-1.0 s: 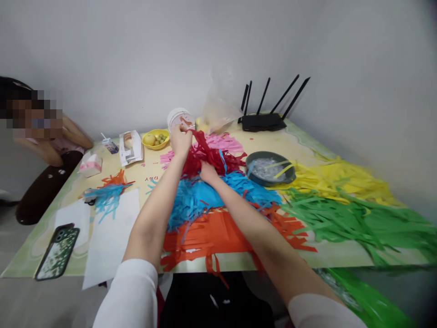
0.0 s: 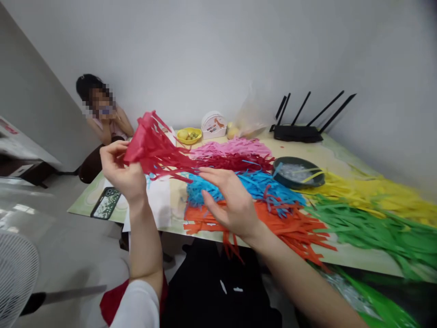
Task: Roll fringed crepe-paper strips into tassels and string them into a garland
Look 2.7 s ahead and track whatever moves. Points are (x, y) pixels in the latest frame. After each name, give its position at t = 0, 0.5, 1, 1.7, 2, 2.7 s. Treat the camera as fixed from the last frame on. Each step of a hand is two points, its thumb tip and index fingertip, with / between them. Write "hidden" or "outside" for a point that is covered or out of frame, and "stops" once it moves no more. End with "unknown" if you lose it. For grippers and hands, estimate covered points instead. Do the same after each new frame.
red fringed crepe-paper strip: (150, 146) (206, 243) (217, 237) (225, 223) stops
left hand: (144, 155)/(142, 152) (195, 228)/(202, 225) (203, 221)/(202, 225) (199, 222)/(204, 224) (196, 233)/(203, 232) (207, 213)/(204, 212)
right hand: (205, 194)/(197, 178) (204, 238)/(199, 216) (233, 228)/(224, 227) (265, 230)/(241, 226) (249, 230)/(236, 233) (234, 218)/(232, 218)

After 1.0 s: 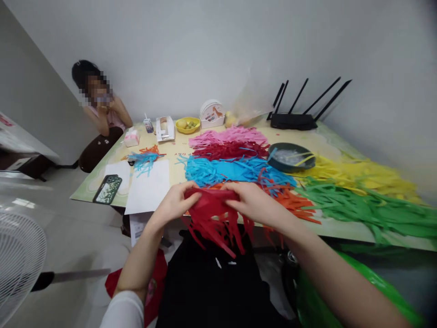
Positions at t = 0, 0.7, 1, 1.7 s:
red fringed crepe-paper strip: (212, 208) (220, 196) stops
left hand: (200, 194)/(199, 198) (196, 197)/(201, 197) (193, 204)/(200, 204) (204, 188)/(201, 188)
right hand: (227, 200)/(219, 200) (255, 200)/(234, 198) (241, 199)/(229, 203) (228, 190)/(226, 191)

